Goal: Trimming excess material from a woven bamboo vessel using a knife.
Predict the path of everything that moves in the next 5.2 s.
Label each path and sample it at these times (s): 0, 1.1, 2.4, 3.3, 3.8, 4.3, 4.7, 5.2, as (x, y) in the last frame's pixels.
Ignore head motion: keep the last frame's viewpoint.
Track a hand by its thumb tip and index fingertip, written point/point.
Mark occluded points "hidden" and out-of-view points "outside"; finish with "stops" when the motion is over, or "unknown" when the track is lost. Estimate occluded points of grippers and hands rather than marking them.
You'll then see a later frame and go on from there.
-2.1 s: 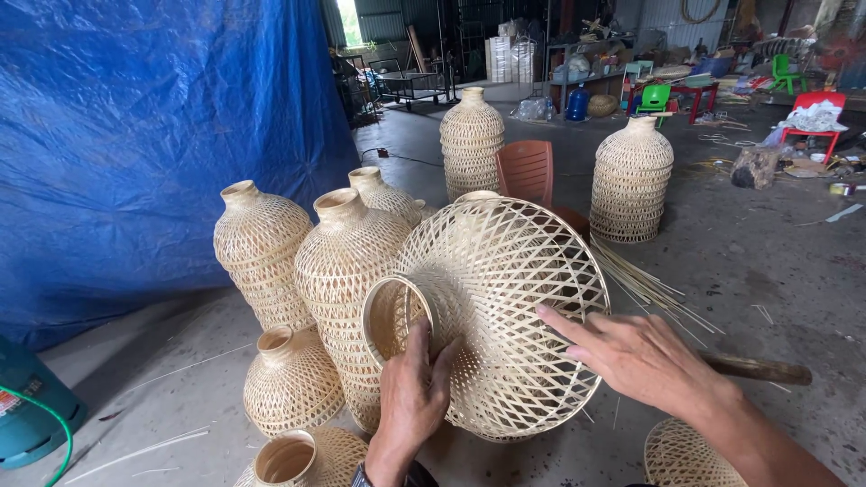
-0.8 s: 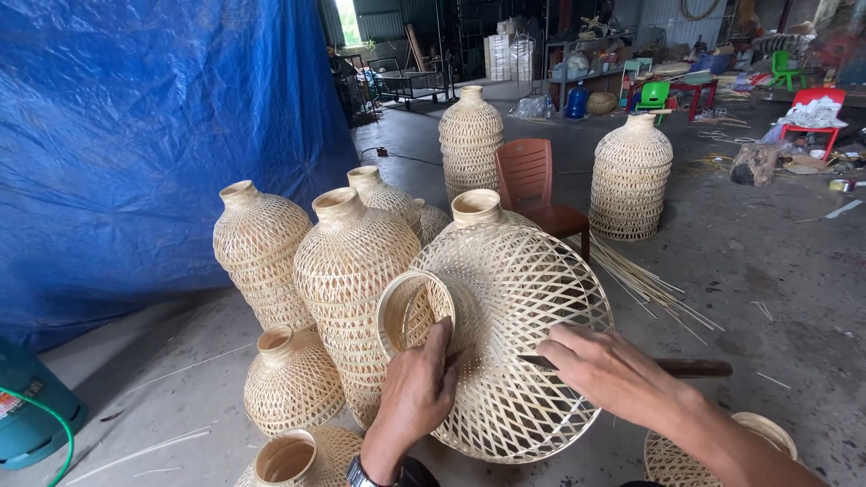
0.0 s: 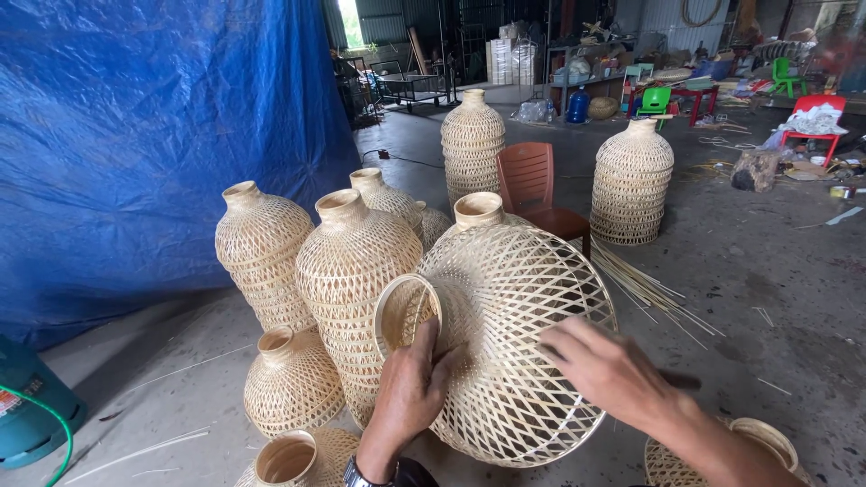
woven bamboo bell-shaped vessel: (501, 346) (499, 320) (502, 329) (491, 327) (488, 329) (488, 326) stops
knife with wooden handle: (620, 365) (652, 348) (613, 365) (601, 366) (618, 381) (610, 374) (605, 374) (653, 374)
left hand: (455, 354)/(442, 342) (443, 359)/(434, 348) (449, 356)/(440, 344) (439, 364)/(433, 338) (440, 359)/(429, 349) (439, 361)/(433, 354) (440, 359)/(430, 348) (430, 356)/(427, 351)
right hand: (548, 356)/(546, 341) (579, 359)/(563, 329) (550, 372)/(537, 347) (528, 364)/(528, 347) (549, 357)/(550, 342) (542, 362)/(548, 337) (540, 365)/(543, 337) (583, 323)/(606, 293)

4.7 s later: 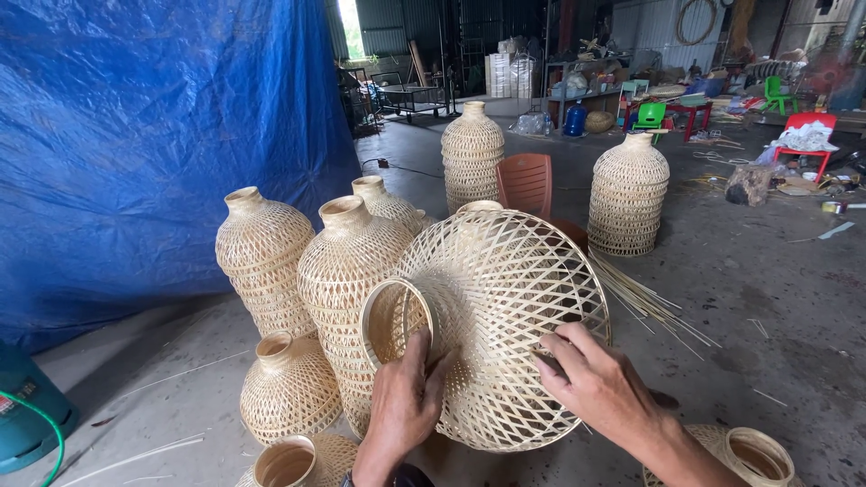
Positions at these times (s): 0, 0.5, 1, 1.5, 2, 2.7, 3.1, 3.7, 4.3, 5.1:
woven bamboo bell-shaped vessel: (490, 329) (488, 323) (519, 331) (514, 309) (505, 277) (498, 287) (494, 264) (498, 281) (472, 269) (517, 284)
knife with wooden handle: (606, 377) (652, 379) (657, 372) (654, 373) (651, 361) (647, 384) (629, 365) (616, 401) (631, 408) (673, 343)
left hand: (444, 361)/(435, 350) (434, 358)/(431, 353) (435, 363)/(433, 334) (429, 340)/(434, 330) (431, 343)/(437, 331) (422, 326)/(425, 311) (419, 333)/(410, 306) (421, 321)/(416, 301) (429, 331)/(430, 336) (447, 380)/(450, 367)
right hand: (542, 368)/(545, 341) (584, 328)/(607, 299) (622, 310)/(613, 323) (609, 337)/(602, 335) (613, 319)/(608, 296) (595, 318)/(603, 286) (576, 331)/(603, 314) (565, 360)/(597, 346) (599, 338)/(611, 322) (638, 282)/(627, 290)

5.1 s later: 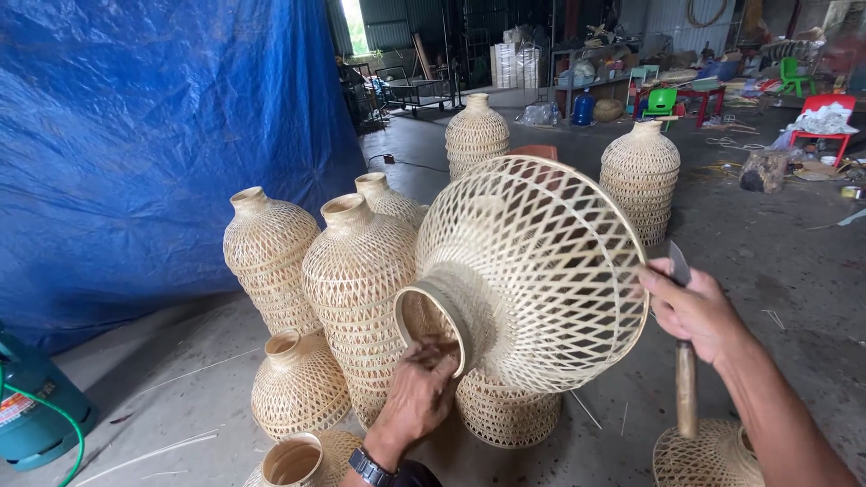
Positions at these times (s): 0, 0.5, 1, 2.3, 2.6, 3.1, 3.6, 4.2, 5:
woven bamboo bell-shaped vessel: (522, 280) (537, 270) (516, 274) (547, 323) (557, 330) (560, 291) (547, 267) (544, 249) (560, 257)
knife with wooden handle: (683, 338) (658, 410) hidden (715, 425) (739, 402) (748, 361) (739, 331) (751, 347) hidden
left hand: (452, 377)/(455, 364) (448, 317)/(458, 305) (451, 331)/(453, 352) (419, 348)/(430, 332) (404, 352)/(428, 346) (415, 343)/(418, 326) (406, 338)/(400, 309) (376, 345)/(385, 303) (378, 340)/(401, 310)
right hand: (646, 276)/(636, 284) (647, 358)/(635, 341) (624, 421)/(605, 423) (695, 396)/(679, 389) (719, 367)/(720, 359) (741, 317)/(723, 311) (735, 298)/(717, 281) (740, 320)/(719, 301) (746, 325)/(734, 299)

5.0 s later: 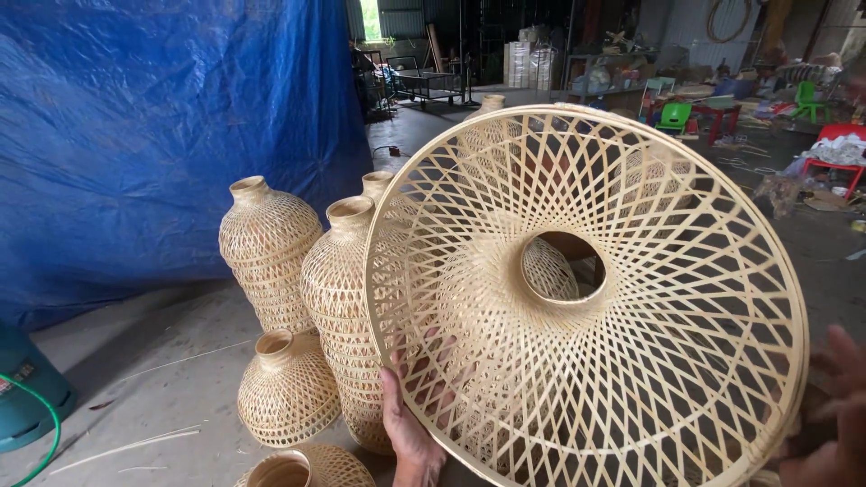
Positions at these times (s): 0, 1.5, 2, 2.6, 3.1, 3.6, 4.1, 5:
woven bamboo bell-shaped vessel: (582, 291) (634, 284) (624, 272) (604, 255) (633, 268) (641, 273) (634, 274) (592, 279)
knife with wooden handle: hidden hidden hidden (624, 403) (544, 308) (536, 304) (533, 303) (515, 311)
left hand: (377, 368)/(403, 332) (434, 335)/(429, 308) (407, 343)/(418, 321) (438, 346)/(429, 320) (465, 362)/(454, 333) (467, 367)/(458, 337) (464, 367)/(456, 336) (470, 381)/(450, 352)
right hand: (784, 383)/(766, 350) (846, 213)/(816, 203) unknown

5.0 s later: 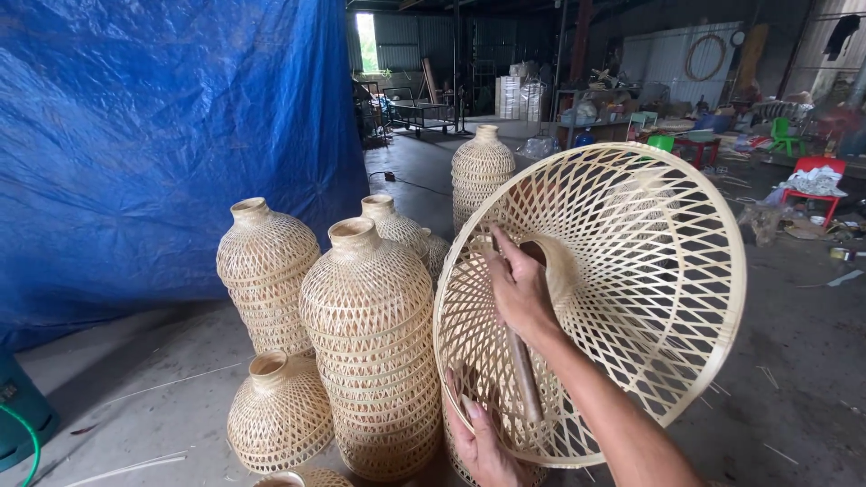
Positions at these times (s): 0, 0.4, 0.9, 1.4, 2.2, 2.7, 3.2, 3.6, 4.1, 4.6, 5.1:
woven bamboo bell-shaped vessel: (587, 300) (618, 317) (608, 310) (573, 269) (601, 300) (616, 319) (628, 322) (611, 310) (595, 304) (617, 316) (620, 315)
knife with wooden handle: (513, 331) (566, 347) (668, 376) (655, 334) (638, 281) (658, 265) (661, 277) (640, 315) (655, 286) (643, 285) (628, 297)
left hand: (469, 401)/(449, 372) (477, 401)/(462, 372) (443, 381)/(439, 353) (418, 359)/(419, 333) (435, 351)/(429, 327) (433, 324)/(436, 309) (436, 320)/(440, 304) (430, 320)/(433, 304) (425, 321)/(426, 305) (434, 325)/(431, 306) (436, 330)/(433, 309)
right hand: (490, 262)/(494, 226) (523, 273)/(530, 237) (671, 290)/(684, 236) unknown

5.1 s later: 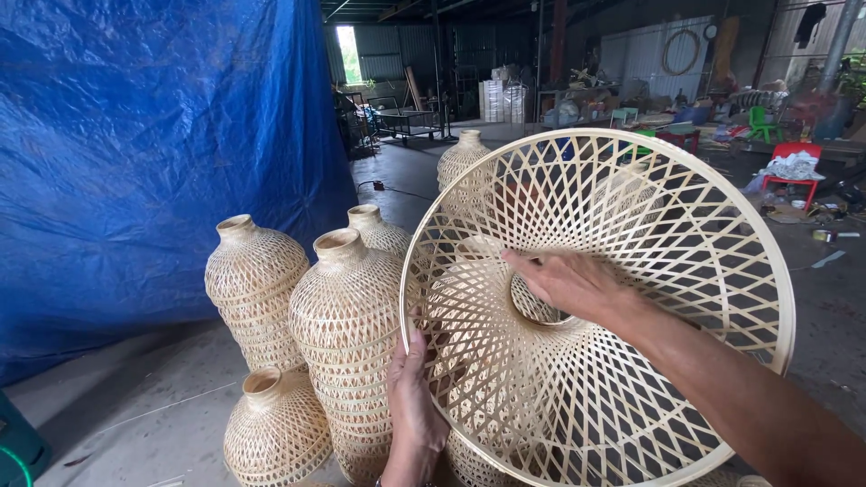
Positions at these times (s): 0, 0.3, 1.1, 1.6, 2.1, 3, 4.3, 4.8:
woven bamboo bell-shaped vessel: (593, 308) (593, 309) (592, 314) (542, 273) (551, 273) (605, 307) (525, 275) (490, 218)
knife with wooden handle: (602, 291) (576, 282) (561, 253) (756, 314) (625, 334) hidden (732, 345) (648, 372)
left hand: (417, 335)/(415, 315) (417, 335)/(418, 313) (416, 341)/(417, 328) (379, 336)/(386, 326) (389, 340)/(388, 323) (418, 350)/(423, 330) (364, 343)/(370, 322) (357, 332)/(348, 303)
right hand: (533, 271)/(505, 245) (513, 276)/(477, 247) (523, 242)/(489, 211) (754, 216)/(765, 157) (568, 329)/(561, 288) (446, 271)/(424, 239) (727, 248)/(697, 261) (639, 308)/(627, 299)

